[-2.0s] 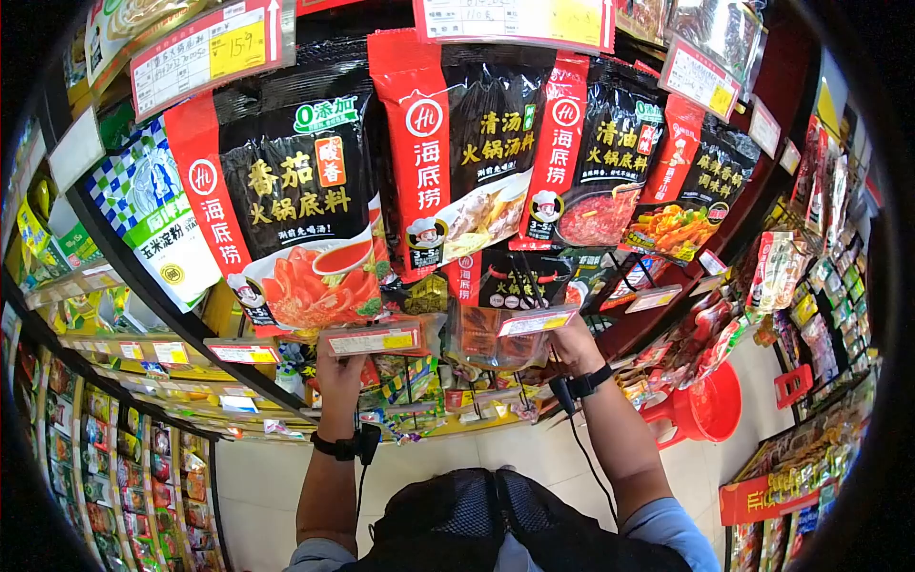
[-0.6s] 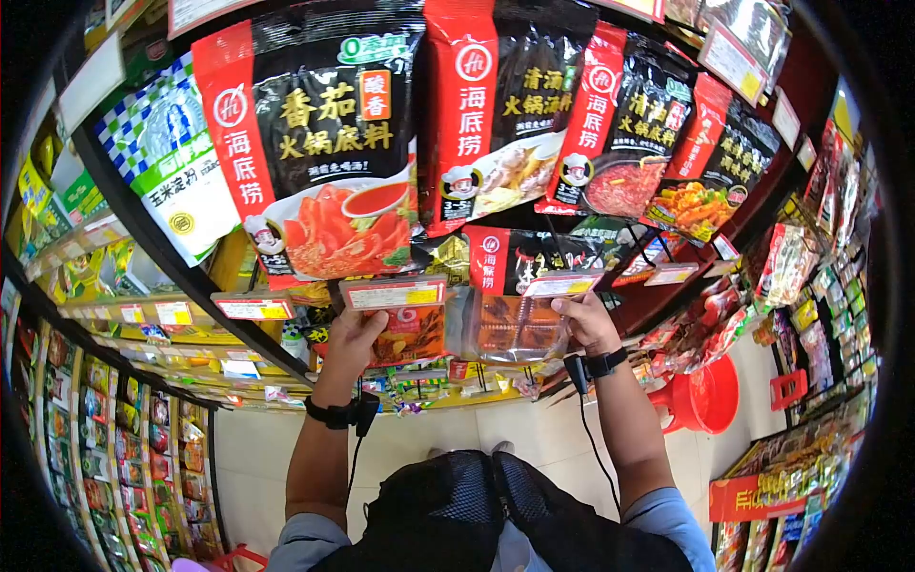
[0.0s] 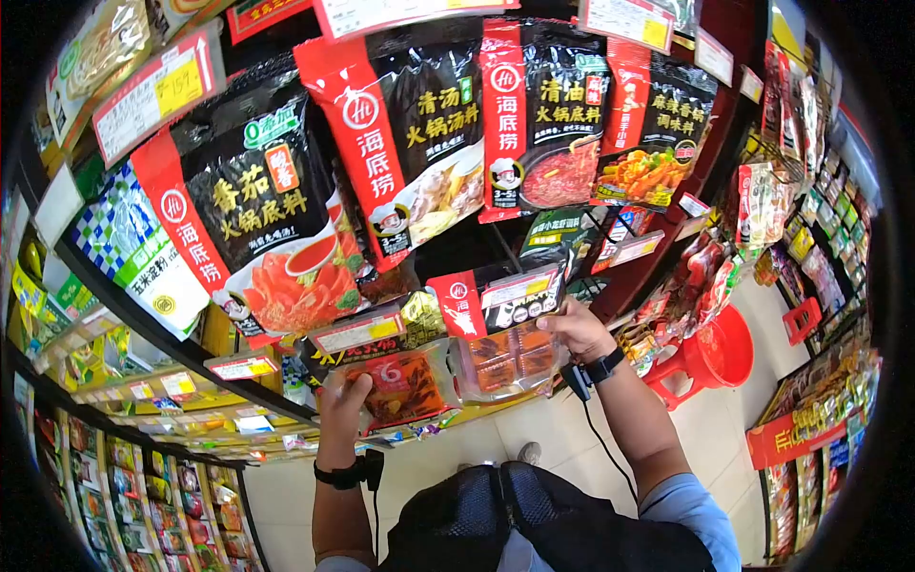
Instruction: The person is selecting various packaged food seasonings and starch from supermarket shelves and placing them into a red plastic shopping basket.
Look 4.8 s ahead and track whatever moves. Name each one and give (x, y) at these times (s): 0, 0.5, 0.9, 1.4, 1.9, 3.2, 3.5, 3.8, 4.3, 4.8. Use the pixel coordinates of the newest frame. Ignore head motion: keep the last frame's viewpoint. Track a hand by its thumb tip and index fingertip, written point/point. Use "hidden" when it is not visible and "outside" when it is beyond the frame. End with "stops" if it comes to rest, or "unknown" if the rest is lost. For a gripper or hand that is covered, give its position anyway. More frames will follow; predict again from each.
black and clear beef tallow hotpot base packet: (502, 332) (493, 329) (495, 331) (516, 379) (527, 417) (710, 423) (736, 405) (747, 382) (737, 334) (704, 347)
black and orange hotpot seasoning packet with yellow lettering: (393, 369) (391, 365) (384, 370) (401, 404) (427, 434) (702, 378) (712, 358) (723, 331) (708, 318) (676, 340)
left hand: (369, 376)/(367, 359) (365, 368)/(364, 357) (362, 376)/(362, 366) (388, 412)/(382, 400) (417, 443)/(412, 437) (715, 374)/(709, 375) (715, 347)/(714, 347) (725, 315)/(724, 322) (707, 302)/(707, 307) (676, 327)/(676, 332)
right hand: (540, 319)/(528, 301) (531, 325)/(521, 310) (538, 323)/(525, 303) (542, 372)/(529, 350) (557, 415)/(542, 395) (741, 434)/(737, 431) (752, 401)/(749, 401) (764, 375)/(760, 378) (752, 325)/(747, 327) (719, 335)/(715, 336)

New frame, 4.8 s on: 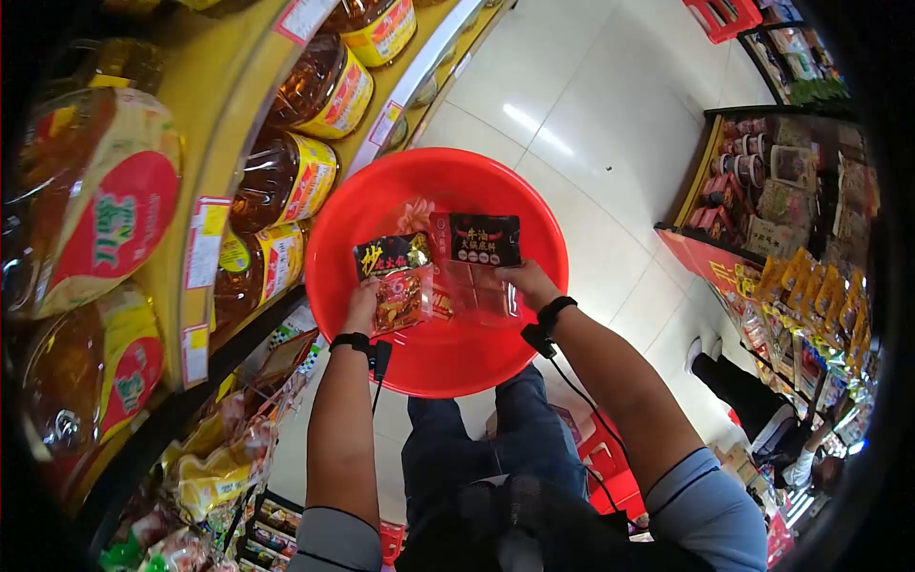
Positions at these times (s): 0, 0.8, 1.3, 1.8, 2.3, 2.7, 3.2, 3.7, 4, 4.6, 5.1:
black and clear beef tallow hotpot base packet: (480, 266) (473, 256) (473, 256) (473, 256) (473, 256) (473, 256) (469, 253) (467, 268) (464, 301) (500, 524) (391, 551)
black and orange hotpot seasoning packet with yellow lettering: (396, 282) (394, 272) (394, 272) (394, 272) (394, 272) (394, 272) (388, 269) (393, 280) (365, 333) (406, 511) (396, 569)
left hand: (375, 273)/(385, 274) (362, 326)/(368, 322) (348, 350)/(350, 339) (348, 341)/(350, 330) (371, 312)/(365, 306) (370, 276)/(350, 275) (376, 259)/(367, 263) (390, 281)/(389, 274) (362, 339)/(365, 326) (402, 527)/(399, 510) outside/(391, 571)
right hand: (497, 269)/(492, 261) (506, 324)/(511, 323) (555, 306)/(552, 304) (577, 321)/(578, 321) (516, 276)/(520, 273) (503, 237)/(527, 230) (482, 228)/(502, 229) (476, 261)/(475, 250) (489, 306)/(478, 278) (511, 536)/(491, 520) (395, 563)/(374, 551)

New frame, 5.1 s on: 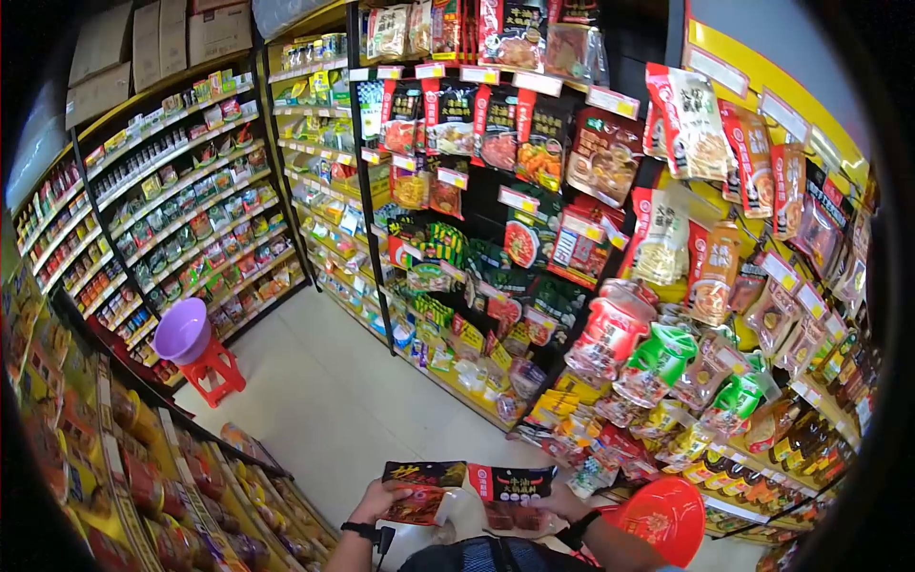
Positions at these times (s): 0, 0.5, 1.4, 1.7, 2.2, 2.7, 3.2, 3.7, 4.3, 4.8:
black and clear beef tallow hotpot base packet: (512, 499) (452, 366) (448, 202) (446, 197) (448, 205) (460, 200) (470, 195) (476, 193) stops
black and orange hotpot seasoning packet with yellow lettering: (420, 492) (337, 456) (359, 234) (377, 235) (390, 238) (392, 229) (384, 221) (385, 218) (382, 219) (399, 205)
left hand: (411, 489)/(409, 482) (327, 455)/(328, 454) (350, 225)/(353, 222) (367, 226)/(373, 219) (382, 227)/(385, 223) (384, 216)/(387, 214) (376, 214)/(380, 209) (376, 212)/(380, 208) (372, 212)/(377, 209) (389, 195)/(393, 193)
right hand: (528, 503)/(527, 483) (466, 364)/(466, 348) (456, 203)/(461, 201) (452, 200)/(461, 196) (456, 211)/(464, 209) (470, 202)/(478, 202) (479, 195)/(490, 197) (490, 202)/(504, 201) (491, 213)/(493, 210) (452, 227)/(452, 225)

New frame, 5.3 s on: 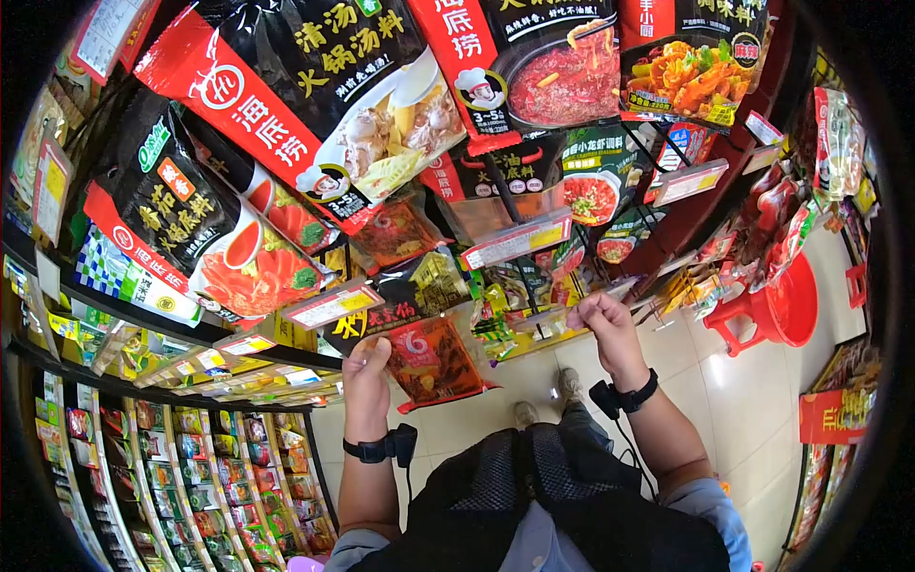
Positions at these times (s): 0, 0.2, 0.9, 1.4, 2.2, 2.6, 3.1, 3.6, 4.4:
black and orange hotpot seasoning packet with yellow lettering: (416, 336) (414, 343) (410, 310) (403, 315) (386, 324) (386, 324) (389, 301) (393, 254) (378, 283)
left hand: (385, 340)/(387, 328) (377, 350)/(375, 338) (358, 325)/(360, 315) (353, 333)/(355, 331) (330, 338)/(337, 337) (324, 332)/(332, 345) (336, 295)/(338, 292) (342, 245)/(344, 240) (401, 391)/(407, 386)
right hand: (586, 302)/(581, 309) (581, 312)/(576, 316) (586, 332)/(582, 331) (580, 319)/(577, 324) (577, 317)/(575, 320) (570, 317)/(569, 320) (572, 322)/(569, 323) (600, 329)/(596, 332) (561, 353)/(561, 358)

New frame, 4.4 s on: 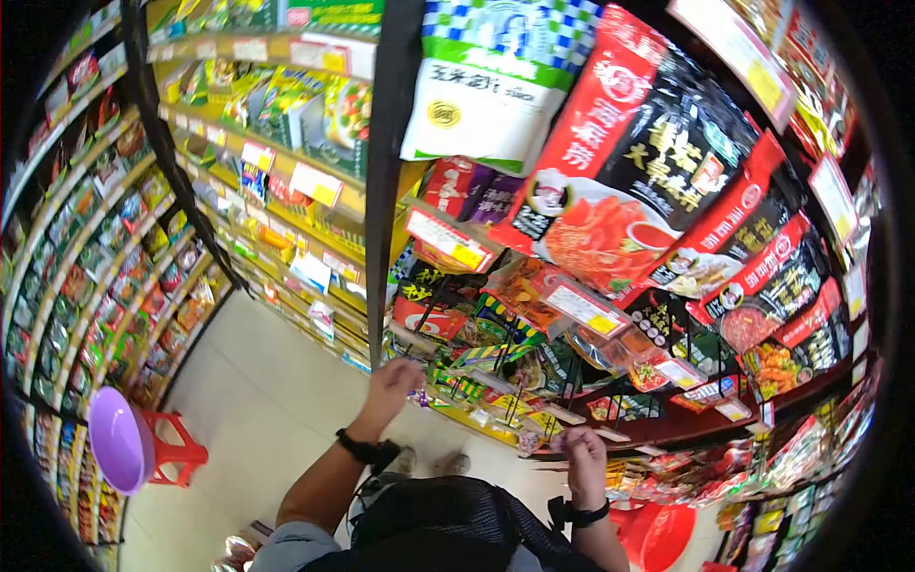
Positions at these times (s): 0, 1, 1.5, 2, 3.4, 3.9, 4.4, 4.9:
purple and red pickled fish seasoning packet: (465, 207) (465, 207) (440, 217) (450, 251) (453, 383) (488, 416) (517, 483) (435, 438)
left hand: (414, 365)/(419, 365) (416, 289)/(412, 270) (429, 204)/(436, 188) (433, 235)/(436, 216) (416, 378)/(421, 362) (454, 431)/(454, 408) (490, 500)/(491, 480) (409, 423)/(416, 417)
right hand: (573, 432)/(567, 436) (519, 467)/(517, 461) (520, 464)/(520, 456) (515, 456)/(513, 449) (494, 372)/(481, 367) (539, 415)/(528, 400) (525, 506)/(519, 482) (459, 434)/(460, 414)

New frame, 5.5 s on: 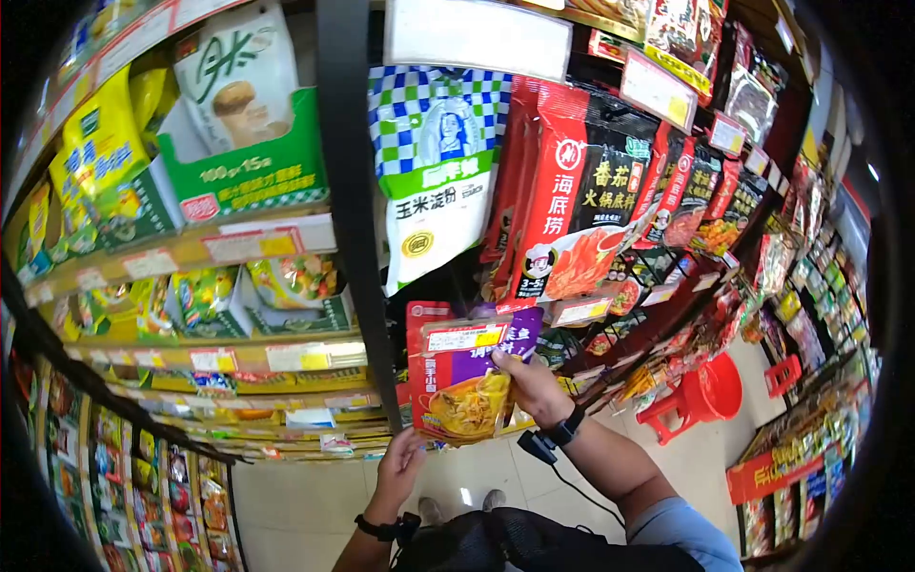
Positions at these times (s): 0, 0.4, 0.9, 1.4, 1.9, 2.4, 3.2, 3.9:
purple and red pickled fish seasoning packet: (469, 368) (443, 392) (438, 399) (444, 406) (442, 400) (442, 366) (425, 304) (417, 287)
left hand: (426, 446)/(418, 423) (409, 450)/(404, 428) (413, 406)/(410, 396) (400, 409)/(404, 406) (398, 411)/(404, 409) (411, 403)/(401, 391) (420, 475)/(416, 459) (405, 494)/(399, 479)
right hand: (497, 350)/(488, 342) (470, 356)/(461, 345) (473, 350)/(468, 338) (483, 331)/(484, 314) (473, 322)/(481, 306) (474, 299)/(489, 289) (454, 260)/(467, 257) (450, 307)/(452, 304)

